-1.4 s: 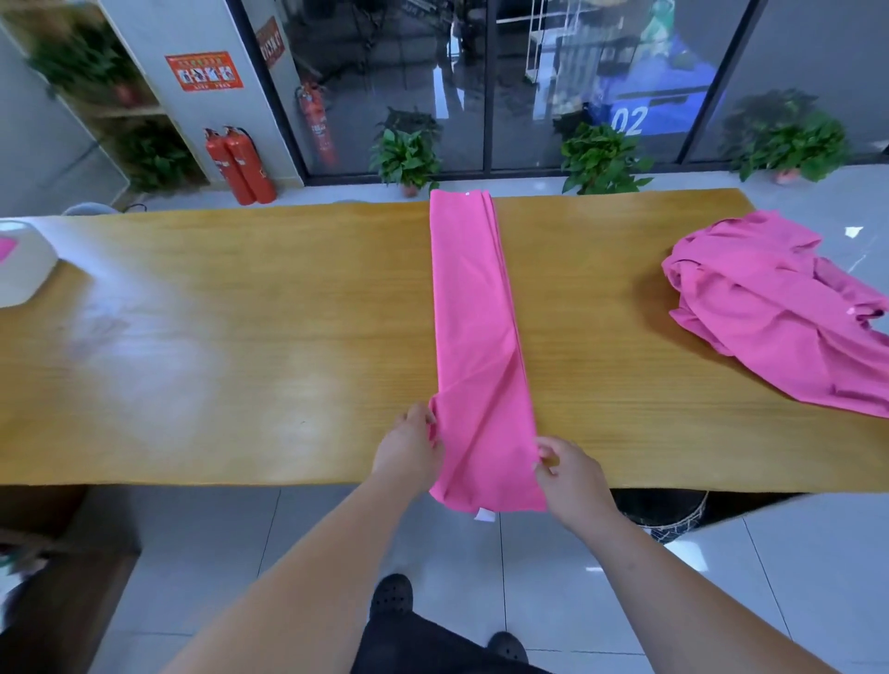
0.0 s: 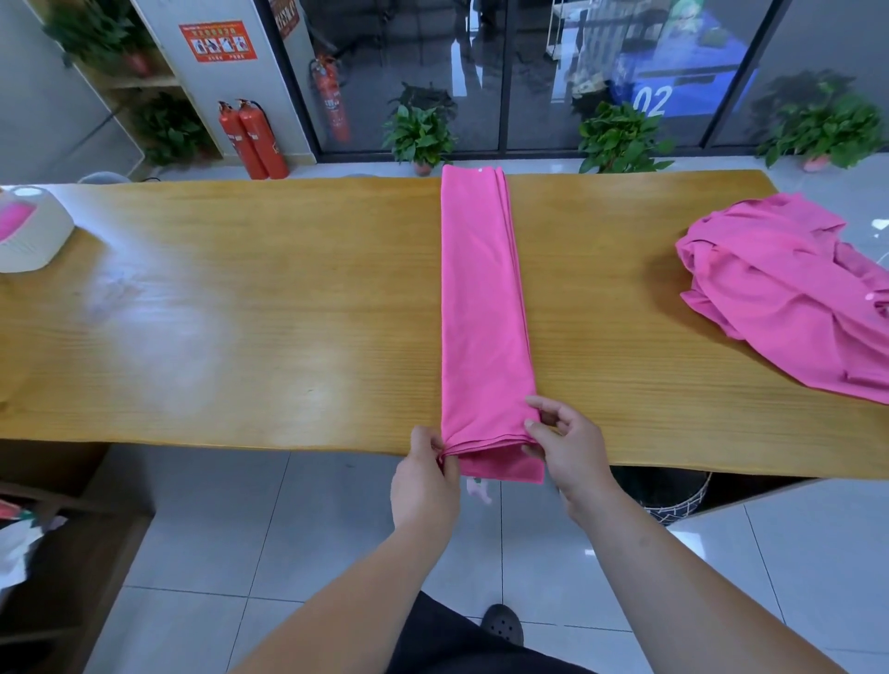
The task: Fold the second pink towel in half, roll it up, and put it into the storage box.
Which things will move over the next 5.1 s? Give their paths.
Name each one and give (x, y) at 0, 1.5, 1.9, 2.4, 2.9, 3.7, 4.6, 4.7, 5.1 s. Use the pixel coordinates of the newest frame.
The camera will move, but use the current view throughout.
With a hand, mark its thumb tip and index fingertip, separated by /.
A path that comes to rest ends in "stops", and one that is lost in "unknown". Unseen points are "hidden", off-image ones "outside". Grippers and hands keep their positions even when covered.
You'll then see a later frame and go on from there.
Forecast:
pink towel with hanging loop: (485, 331) (494, 339) (493, 337) (488, 352) (487, 348) (489, 346) (479, 329) (479, 325) (482, 316)
left hand: (443, 458)/(442, 452) (451, 478)/(443, 470) (455, 470)/(453, 471) (435, 501)/(437, 497) (430, 454)/(438, 416) (457, 452)/(462, 429) (452, 356)/(464, 342) (453, 336)/(465, 314) (459, 291)/(461, 265)
right hand: (528, 426)/(526, 402) (565, 476)/(556, 478) (544, 458)/(550, 446) (540, 508)/(537, 497) (547, 467)/(540, 458) (504, 440)/(526, 455) (489, 343)/(503, 363) (495, 327)/(504, 331) (501, 269)/(510, 254)

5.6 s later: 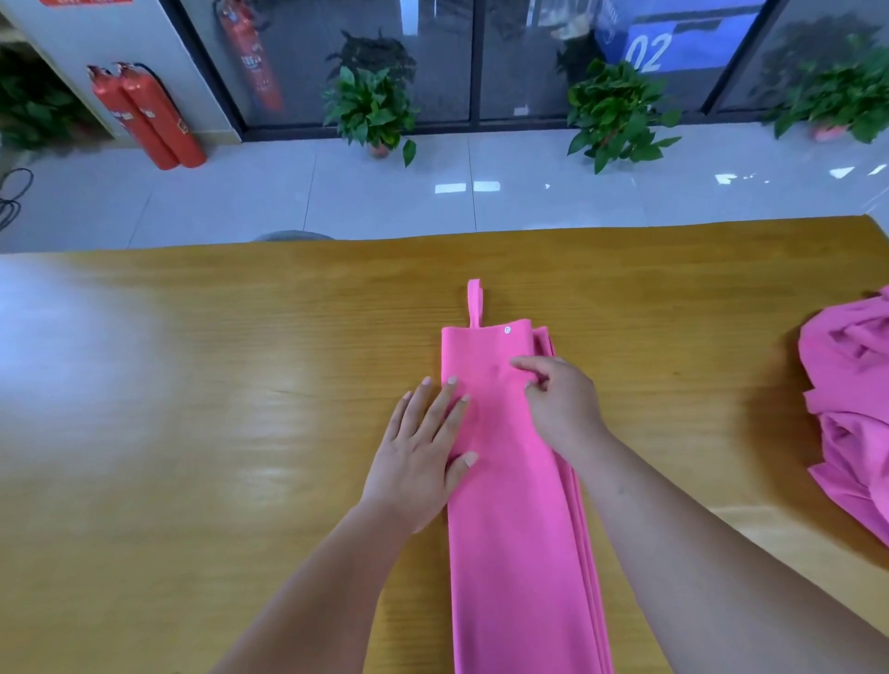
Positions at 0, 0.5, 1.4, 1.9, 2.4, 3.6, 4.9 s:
pink towel with hanging loop: (508, 500) (516, 483) (518, 475) (516, 478) (517, 490) (494, 410) (489, 419)
left hand: (471, 449)/(460, 398) (478, 459)/(469, 403) (489, 463)/(450, 390) (487, 459)/(451, 392) (488, 457)/(451, 393) (457, 435)/(442, 391) (473, 451)/(454, 397)
right hand: (534, 382)/(511, 358) (559, 390)/(542, 347) (490, 398)/(500, 351) (467, 385)/(488, 333) (506, 421)/(533, 371) (477, 444)/(499, 389) (496, 454)/(527, 400)

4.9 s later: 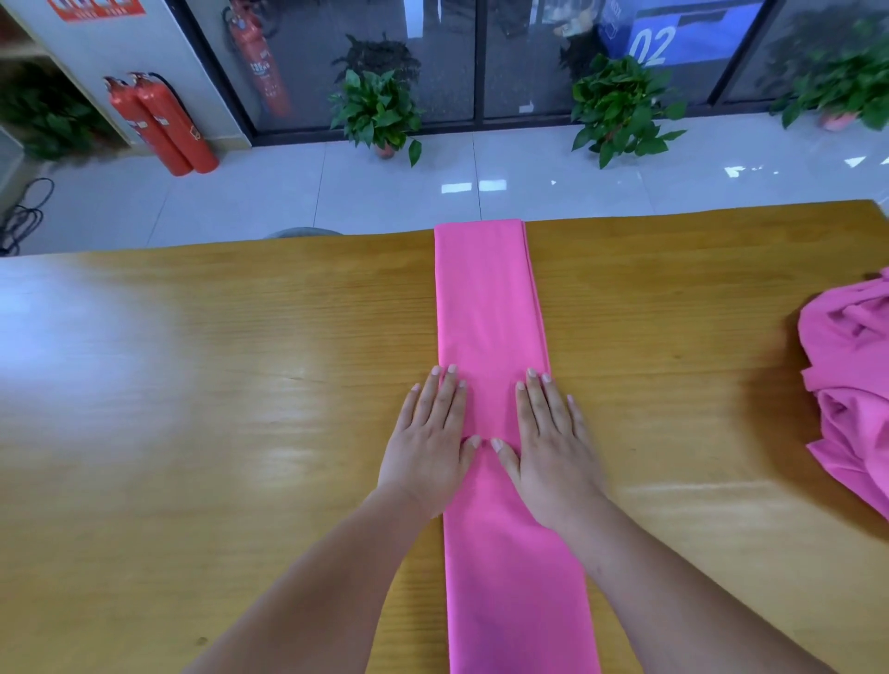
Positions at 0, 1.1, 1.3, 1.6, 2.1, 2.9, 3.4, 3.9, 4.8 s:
pink towel with hanging loop: (493, 403) (493, 499) (494, 506) (501, 534) (507, 560) (504, 581) (504, 564) stops
left hand: (479, 433)/(459, 382) outside/(455, 628) outside outside outside outside outside outside outside
right hand: (501, 436)/(530, 384) outside/(566, 660) outside outside outside outside outside outside outside

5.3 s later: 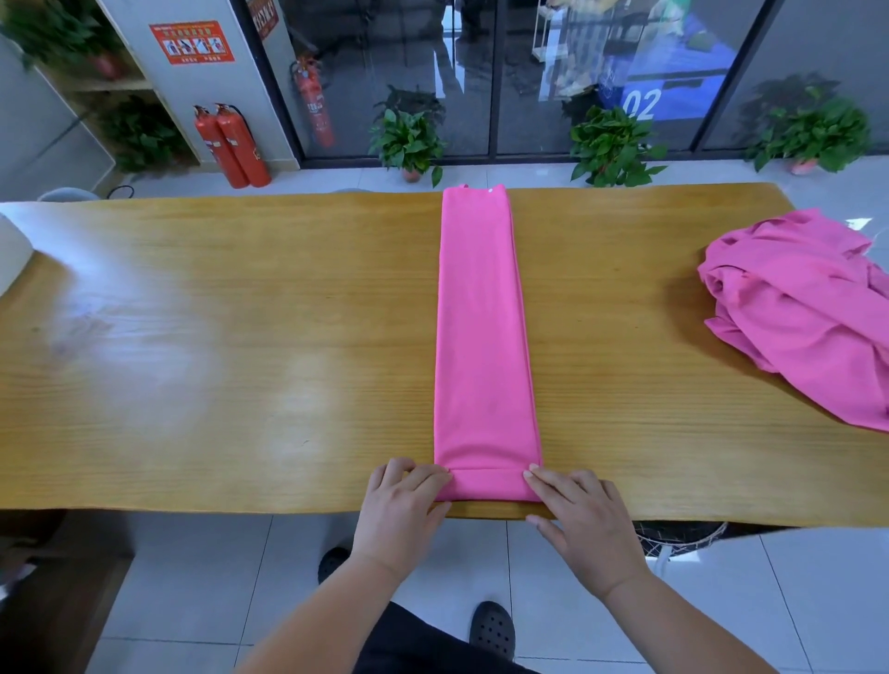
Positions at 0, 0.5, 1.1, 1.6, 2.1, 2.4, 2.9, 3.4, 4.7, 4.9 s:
pink towel with hanging loop: (482, 350) (482, 356) (481, 352) (481, 348) (482, 359) (480, 357) (481, 352) (480, 368) (480, 370) (482, 382)
left hand: (446, 507)/(449, 479) (440, 490)/(439, 481) (428, 484)/(446, 477) (442, 488)/(445, 458) (439, 474)/(436, 459) (427, 492)/(453, 472) (443, 488)/(448, 462) (448, 484)/(445, 470) (445, 483)/(440, 460) (445, 495)/(440, 480)
right hand: (533, 515)/(530, 477) (540, 492)/(539, 473) (553, 491)/(535, 478) (541, 476)/(535, 463) (536, 471)/(544, 455) (550, 493)/(530, 468) (533, 477)/(529, 455) (533, 480)/(530, 467) (531, 484)/(528, 461) (533, 496)/(532, 478)

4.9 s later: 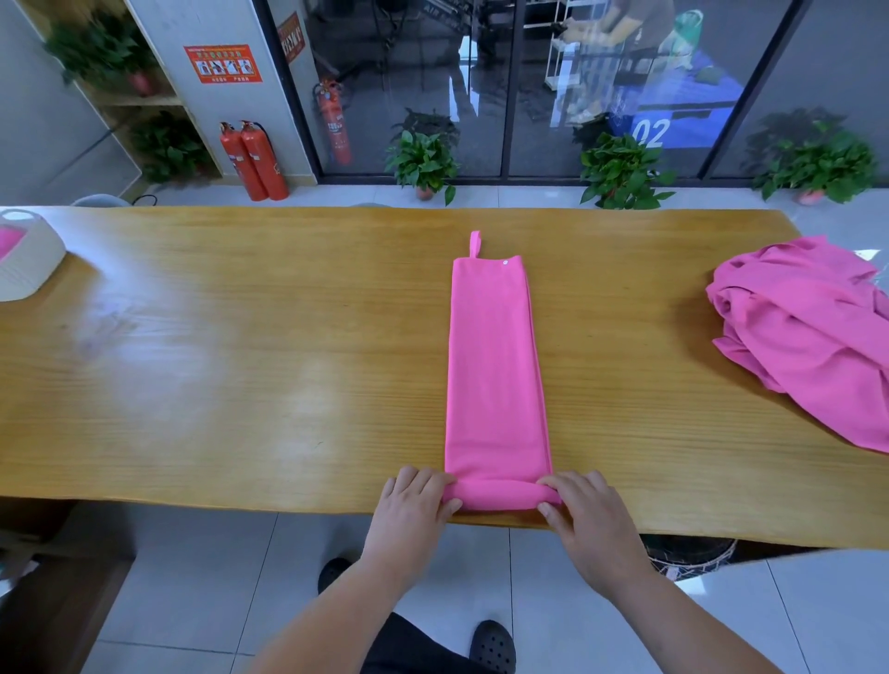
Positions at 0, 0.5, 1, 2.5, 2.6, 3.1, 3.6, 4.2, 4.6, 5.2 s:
pink towel with hanging loop: (495, 389) (495, 377) (495, 374) (494, 377) (492, 379) (495, 402) (493, 394) (499, 399) (497, 410) (495, 399)
left hand: (456, 499)/(450, 484) (440, 471)/(458, 459) (455, 492)/(458, 457) (463, 474)/(458, 444) (464, 470)/(457, 443) (462, 467)/(456, 459) (442, 469)/(455, 461) (454, 472)/(456, 443) (458, 458)/(459, 436) (461, 475)/(460, 448)
right hand: (542, 503)/(541, 486) (537, 468)/(535, 457) (539, 492)/(537, 458) (532, 466)/(532, 432) (532, 466)/(532, 432) (533, 474)/(533, 449) (541, 465)/(537, 455) (528, 479)/(528, 450) (531, 461)/(528, 442) (534, 467)/(535, 439)

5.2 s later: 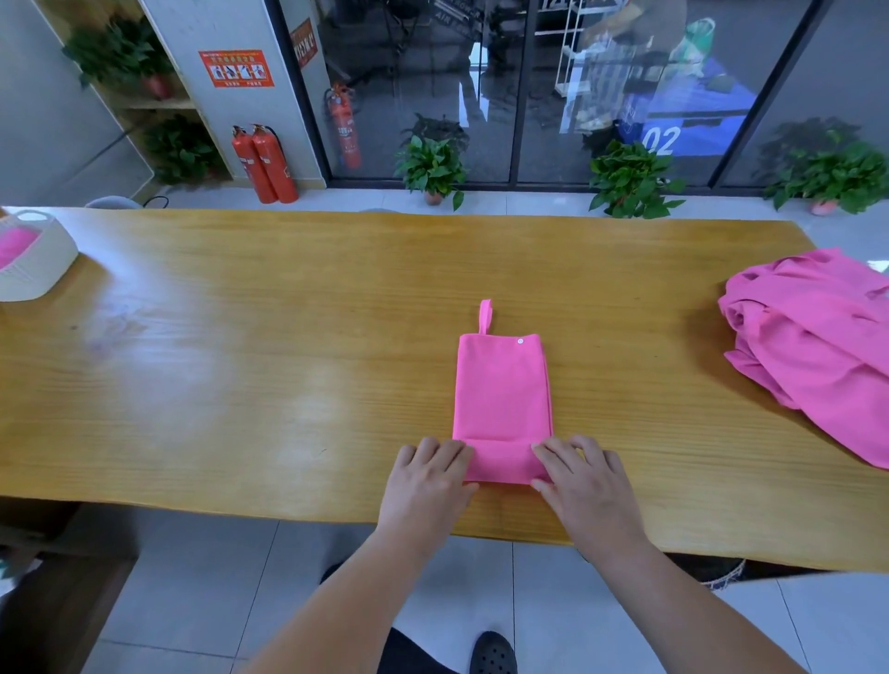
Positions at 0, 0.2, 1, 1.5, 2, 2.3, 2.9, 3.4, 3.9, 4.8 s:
pink towel with hanging loop: (501, 410) (503, 407) (507, 428) (510, 424) (509, 452) (509, 445) (508, 472) (502, 462) (472, 459) (267, 391)
left hand: (466, 487)/(465, 459) (463, 475)/(468, 438) (467, 449)/(474, 442) (474, 460)/(472, 426) (475, 449)/(483, 432) (484, 501)/(473, 449) (484, 459)/(476, 432) (477, 435)/(455, 410) (486, 466)/(432, 441) (252, 382)/(251, 347)
right hand: (541, 481)/(542, 452) (539, 478)/(534, 433) (544, 456)/(536, 447) (534, 465)/(539, 429) (542, 462)/(543, 460) (536, 494)/(540, 446) (535, 457)/(512, 435) (516, 481)/(516, 435) (476, 489)/(493, 465) (317, 383)/(315, 355)

